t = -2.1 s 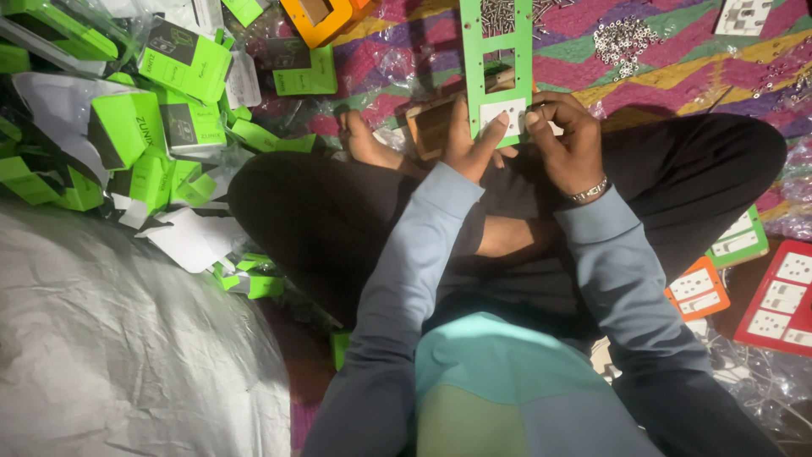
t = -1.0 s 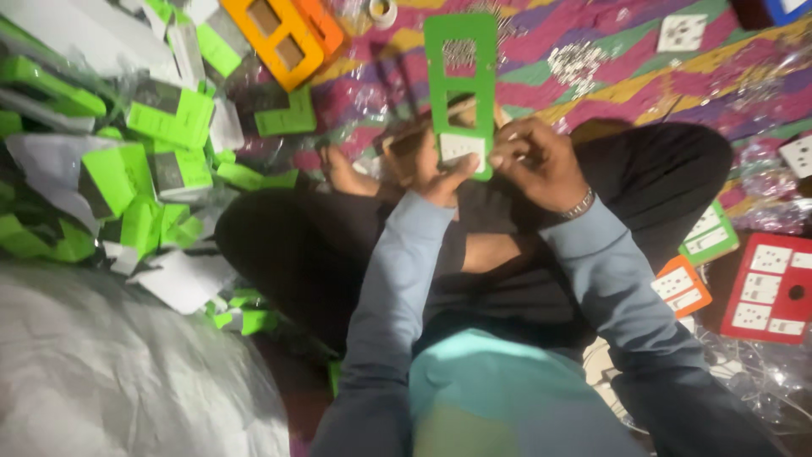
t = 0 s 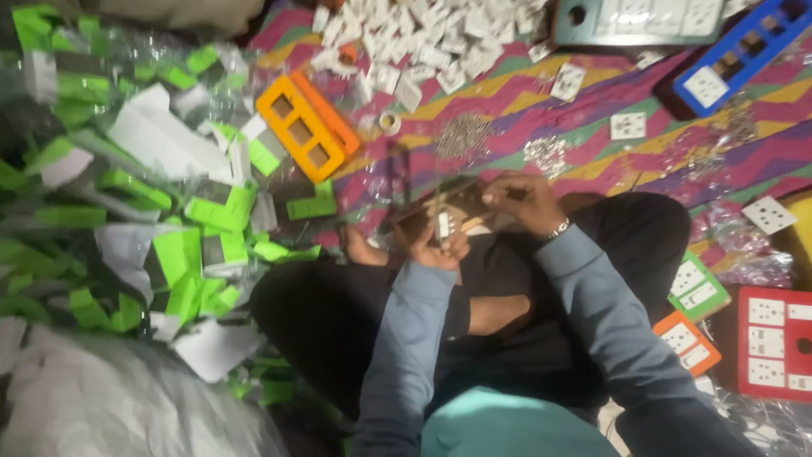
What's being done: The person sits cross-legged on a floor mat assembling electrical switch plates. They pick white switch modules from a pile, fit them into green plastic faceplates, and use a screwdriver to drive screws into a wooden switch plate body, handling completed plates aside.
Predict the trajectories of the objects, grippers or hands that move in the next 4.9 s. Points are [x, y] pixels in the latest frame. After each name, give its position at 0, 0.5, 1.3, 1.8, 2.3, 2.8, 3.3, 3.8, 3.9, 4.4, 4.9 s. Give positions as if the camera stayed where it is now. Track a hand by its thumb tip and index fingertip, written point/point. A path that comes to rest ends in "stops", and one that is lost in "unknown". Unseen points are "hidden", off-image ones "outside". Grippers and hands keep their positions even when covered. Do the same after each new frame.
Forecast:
green plastic faceplate with white socket: [440, 193] [460, 186] [465, 180] [451, 189] [451, 187] [447, 187] [454, 191] [451, 193] [454, 194] [461, 192] [464, 189]
left hand: [427, 223]/[448, 216] [446, 218]/[462, 225] [458, 206]/[472, 204] [447, 214]/[462, 205] [452, 217]/[467, 209] [450, 216]/[467, 203] [449, 219]/[466, 207] [447, 217]/[466, 206] [448, 216]/[465, 207] [462, 216]/[472, 207] [474, 219]/[481, 206]
right hand: [488, 197]/[489, 195] [471, 229]/[469, 221] [473, 219]/[472, 213] [469, 215]/[464, 210] [470, 210]/[463, 210] [471, 211]/[465, 212] [470, 214]/[471, 201] [468, 214]/[472, 205] [470, 214]/[474, 204] [478, 215]/[481, 203] [489, 208]/[492, 200]

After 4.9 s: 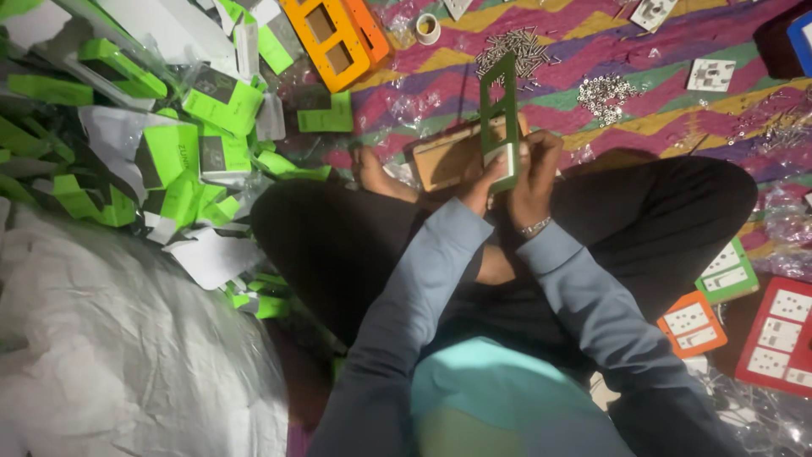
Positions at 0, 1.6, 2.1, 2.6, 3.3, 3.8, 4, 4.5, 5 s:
green plastic faceplate with white socket: [500, 122] [494, 159] [506, 171] [502, 147] [509, 151] [508, 155] [505, 158] [509, 146] [536, 197]
white switch module: hidden hidden hidden [606, 73] [531, 154] [526, 146] [520, 144] [498, 154] [514, 205]
left hand: [505, 158]/[514, 144] [476, 193]/[462, 129] [484, 206]/[477, 143] [484, 187]/[469, 129] [499, 186]/[491, 130] [501, 180]/[486, 129] [500, 175]/[482, 128] [498, 184]/[491, 135] [515, 236]/[512, 177]

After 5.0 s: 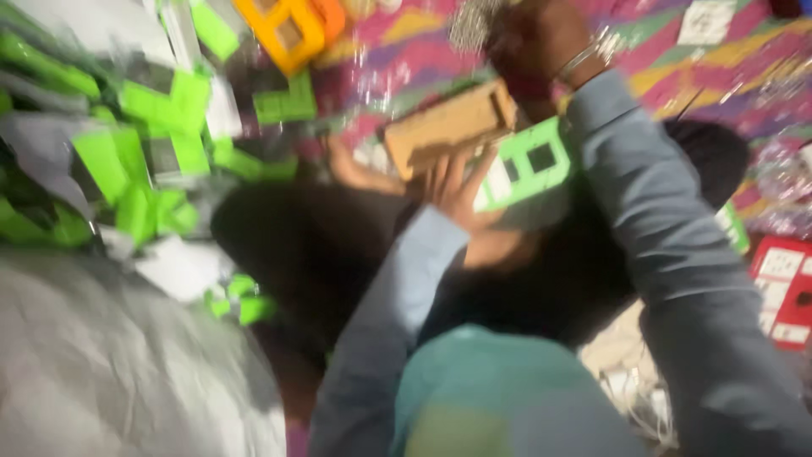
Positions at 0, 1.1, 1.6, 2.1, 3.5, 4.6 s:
green plastic faceplate with white socket: [521, 169] [527, 161] [532, 157] [538, 146] [519, 150] [451, 92]
white switch module: [499, 179] [504, 173] [511, 172] [510, 172] [495, 166] [451, 120]
left hand: [502, 210]/[494, 149] [506, 191]/[490, 162] [512, 190]/[495, 159] [508, 194]/[496, 159] [499, 192]/[485, 144] [418, 140]/[462, 118]
right hand: [495, 39]/[498, 38] [573, 50]/[580, 49] [533, 157]/[532, 154] [512, 165]/[514, 159] [618, 87]/[617, 50] [608, 51]/[610, 43]

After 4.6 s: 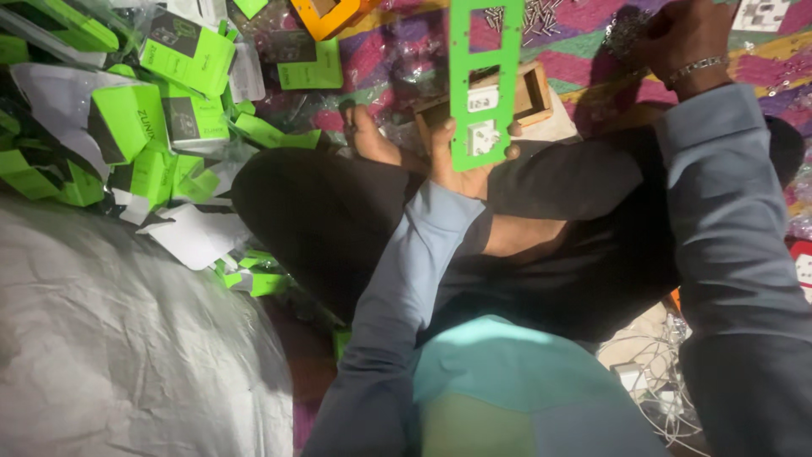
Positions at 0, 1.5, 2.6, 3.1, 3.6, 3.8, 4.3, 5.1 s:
green plastic faceplate with white socket: [485, 70] [495, 84] [496, 91] [496, 92] [497, 93] [493, 93] [498, 96] [496, 100]
white switch module: [482, 99] [494, 106] stops
left hand: [446, 118]/[492, 98] [480, 125]/[507, 107] [480, 129]/[512, 109] [481, 129]/[510, 112] [476, 128]/[501, 99] [482, 128]/[507, 107] [479, 128]/[508, 117] [465, 123]/[501, 103]
right hand: [646, 39]/[649, 30] [523, 101]/[531, 104] [525, 103]/[532, 106] [524, 103]/[533, 108] [524, 102]/[532, 110] [521, 103]/[530, 115] stops

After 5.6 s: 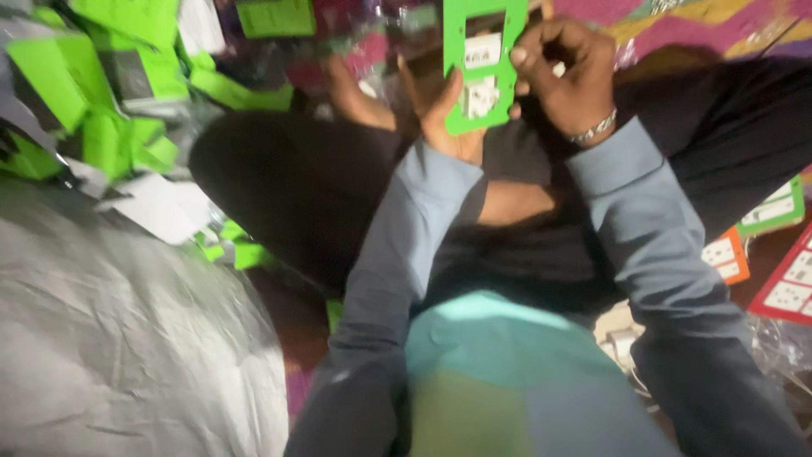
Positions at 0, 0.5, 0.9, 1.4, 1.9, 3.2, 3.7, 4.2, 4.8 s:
green plastic faceplate with white socket: [483, 38] [472, 29] [457, 27] [461, 24] [404, 20] hidden [233, 61] outside [497, 41]
white switch module: [482, 52] [470, 45] [458, 42] [447, 49] [394, 42] hidden [208, 108] [464, 5] [485, 54]
screwdriver: [777, 39] [777, 39] [777, 39] [777, 39] [777, 39] [777, 39] hidden hidden outside
left hand: [450, 72]/[487, 42] [455, 72]/[477, 43] [432, 63]/[470, 31] [462, 74]/[441, 39] [420, 56]/[377, 20] unknown
right hand: [515, 49]/[522, 57] [502, 52]/[505, 49] [494, 50]/[494, 50] outside outside [601, 105]/[625, 84] [693, 71]/[717, 56] outside outside

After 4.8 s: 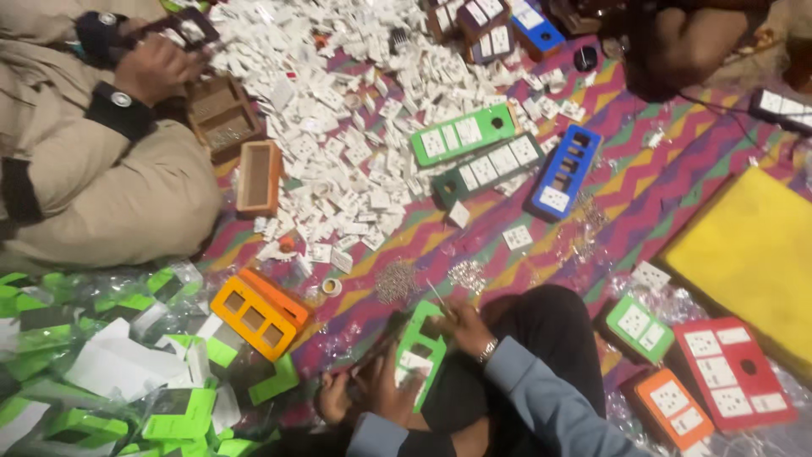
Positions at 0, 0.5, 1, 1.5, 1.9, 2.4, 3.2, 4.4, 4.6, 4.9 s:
green plastic faceplate with white socket: [419, 353] [409, 353] [375, 332] [361, 326] [377, 322] [382, 335] [384, 326] [386, 330] [391, 320] [387, 329]
white switch module: [415, 363] [409, 363] [377, 340] [360, 335] [376, 340] [380, 348] stops
screwdriver: [443, 302] [445, 310] [417, 333] [421, 321] [418, 339] [414, 354] [410, 353] [413, 363] [416, 359] [416, 357]
left hand: [425, 372]/[397, 340] [402, 361]/[402, 346] [372, 339]/[371, 330] [358, 330]/[356, 317] [379, 339]/[364, 325] [379, 349]/[372, 343] [382, 350]/[370, 335] [381, 362]/[374, 341] [385, 367]/[379, 347] [384, 359]/[377, 337]
right hand: [431, 321]/[427, 304] [438, 309]/[436, 300] [423, 343]/[417, 325] [426, 327]/[422, 309] [427, 341]/[423, 332] [419, 355]/[418, 348] [417, 358]/[414, 345] [420, 362]/[418, 355] [422, 365]/[421, 355] [417, 357]/[422, 363]

